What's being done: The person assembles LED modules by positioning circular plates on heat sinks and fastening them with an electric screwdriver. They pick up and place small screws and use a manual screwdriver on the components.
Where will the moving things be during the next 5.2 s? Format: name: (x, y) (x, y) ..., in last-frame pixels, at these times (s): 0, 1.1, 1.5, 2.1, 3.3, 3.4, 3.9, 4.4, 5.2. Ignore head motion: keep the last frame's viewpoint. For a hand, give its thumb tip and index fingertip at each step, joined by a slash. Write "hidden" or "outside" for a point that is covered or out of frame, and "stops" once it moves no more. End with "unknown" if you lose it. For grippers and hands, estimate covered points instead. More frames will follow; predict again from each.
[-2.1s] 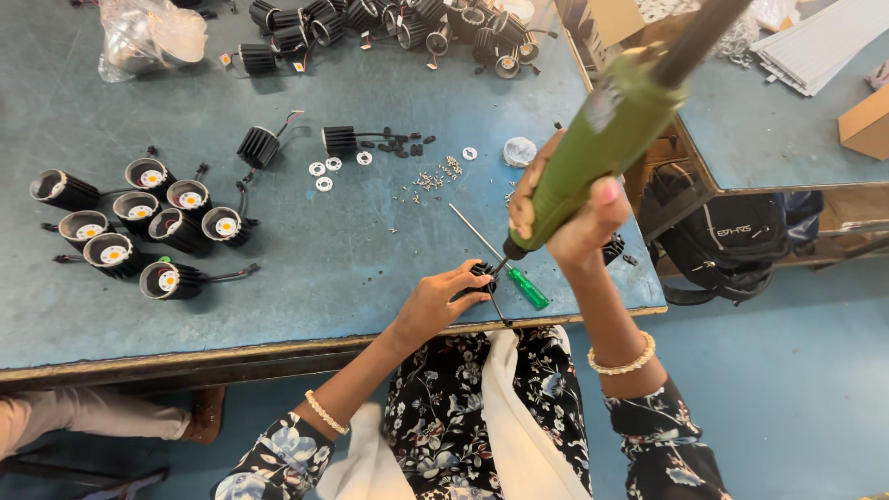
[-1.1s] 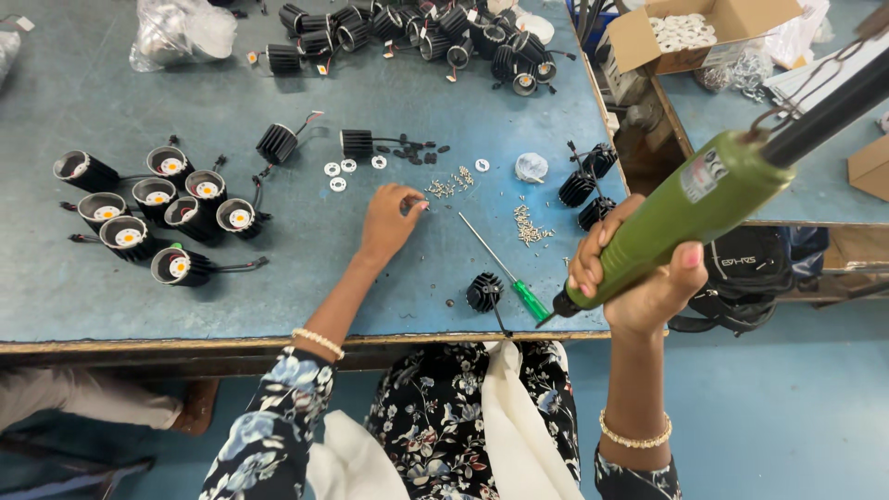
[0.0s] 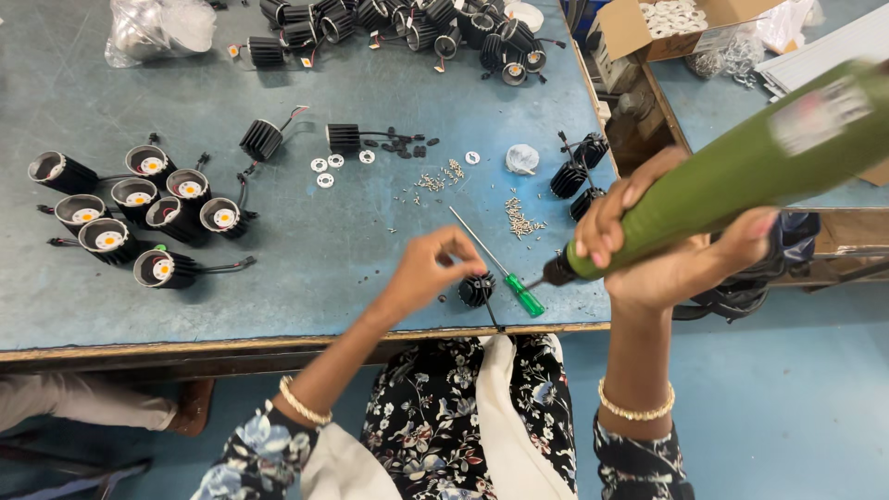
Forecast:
green electric screwdriver: (715, 181) (704, 168) (724, 146) (706, 207) (663, 293) (675, 299) (600, 247) (594, 232) (570, 180)
black finned heat sink with cable: (476, 287) (476, 287) (476, 287) (471, 280) (464, 275) (465, 275) (462, 271) (454, 276) (466, 282)
small silver screw: (485, 271) (494, 282) (490, 281) (519, 281) (531, 305) (530, 307) (477, 263) hidden hidden
left hand: (479, 267)/(468, 260) (493, 286)/(480, 255) (469, 311)/(482, 233) (487, 312)/(478, 263) (481, 301)/(479, 281) (481, 302)/(480, 282) (480, 298)/(479, 276) (476, 301)/(478, 275) (482, 308)/(480, 282)
right hand: (776, 231)/(636, 220) (772, 221)/(620, 198) (815, 204)/(640, 202) (802, 243)/(657, 237) (668, 306)/(699, 316) (682, 306)/(709, 321) (611, 262)/(621, 249) (630, 254)/(592, 222) (617, 203)/(544, 207)

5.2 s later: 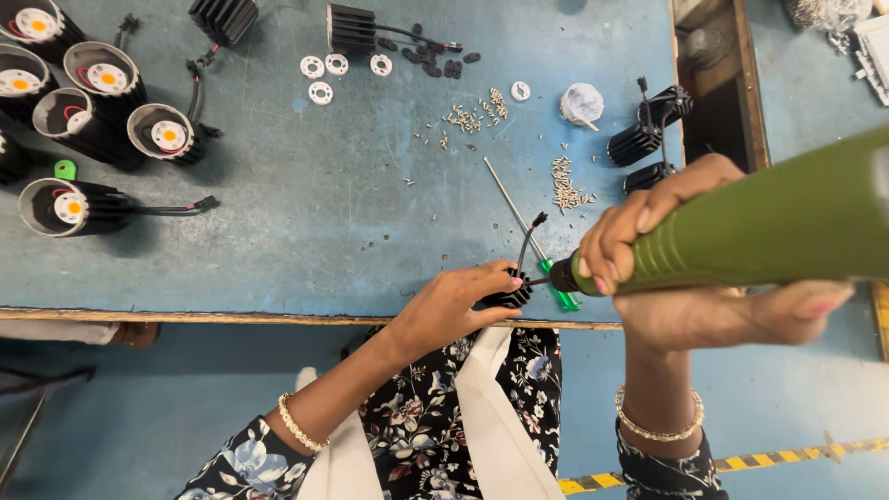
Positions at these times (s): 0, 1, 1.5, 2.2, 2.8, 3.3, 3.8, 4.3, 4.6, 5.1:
green electric screwdriver: (743, 229) (760, 213) (733, 199) (769, 204) (759, 207) (737, 204) (738, 202) (714, 190) (752, 222) (787, 210)
left hand: (514, 317)/(514, 282) (517, 315)/(512, 277) (515, 313)/(507, 265) (518, 313)/(509, 265) (518, 316)/(509, 272) (517, 316)/(507, 274) (517, 317)/(507, 269) (511, 315)/(500, 270) stops
right hand: (857, 317)/(664, 242) (807, 320)/(633, 230) (795, 289)/(626, 218) (820, 299)/(634, 223) (815, 298)/(635, 227) (799, 275)/(625, 222) (805, 277)/(628, 221) (769, 240)/(620, 203) (798, 274)/(645, 221) (848, 276)/(668, 214)

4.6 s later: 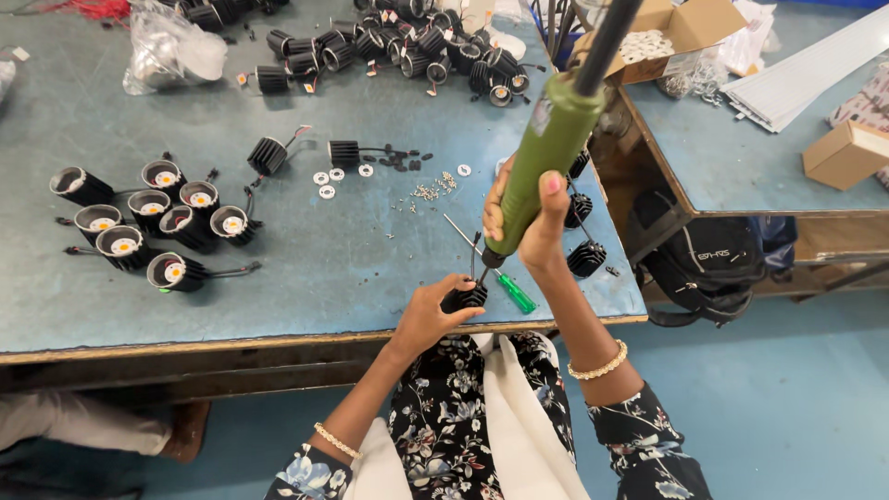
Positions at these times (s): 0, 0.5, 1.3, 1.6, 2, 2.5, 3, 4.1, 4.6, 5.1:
green electric screwdriver: (545, 167) (549, 152) (542, 147) (531, 150) (539, 150) (549, 148) (545, 152) (656, 156) (647, 165) (648, 163)
black finned heat sink with cable: (464, 296) (463, 293) (465, 291) (464, 290) (464, 290) (463, 288) (461, 288) (471, 315) (475, 329) (465, 294)
left hand: (481, 312)/(467, 282) (479, 309)/(467, 279) (480, 305)/(468, 274) (479, 305)/(465, 268) (478, 305)/(465, 270) (478, 304)/(465, 268) (478, 302)/(464, 268) (463, 327)/(451, 292) (462, 352)/(453, 305) (475, 314)/(464, 284)
right hand: (557, 179)/(507, 188) (565, 167)/(512, 179) (553, 182)/(499, 190) (542, 180)/(491, 188) (557, 179)/(500, 187) (564, 176)/(505, 185) (561, 174)/(504, 183) (710, 177)/(614, 200) (689, 190)/(601, 203) (670, 196)/(603, 188)

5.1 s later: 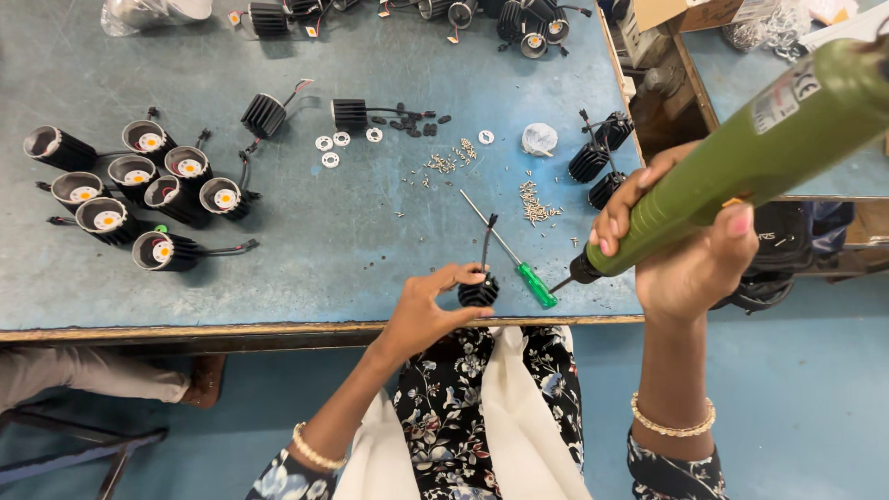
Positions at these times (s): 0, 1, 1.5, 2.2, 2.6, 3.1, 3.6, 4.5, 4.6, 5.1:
green electric screwdriver: (722, 167) (613, 143) (609, 167) (610, 149) (637, 137) (742, 115) (792, 153) (803, 169) (788, 165) (688, 145)
small silver screw: hidden hidden hidden hidden hidden hidden hidden (528, 269) (501, 284) (490, 278)
left hand: (488, 313)/(478, 279) (490, 305)/(478, 261) (489, 304)/(478, 262) (490, 304)/(480, 261) (490, 296)/(482, 251) (506, 223)/(507, 222) (545, 225)/(543, 211) (517, 265)/(528, 261) (495, 281)/(501, 281) (500, 291)/(485, 280)
right hand: (755, 221)/(654, 189) (653, 172)/(564, 180) (614, 199)/(562, 185) (645, 185)/(572, 168) (702, 175)/(598, 165) (837, 170)/(681, 151) (836, 202)/(704, 183) (863, 234)/(689, 208) (856, 233)/(673, 212) (737, 213)/(586, 197)

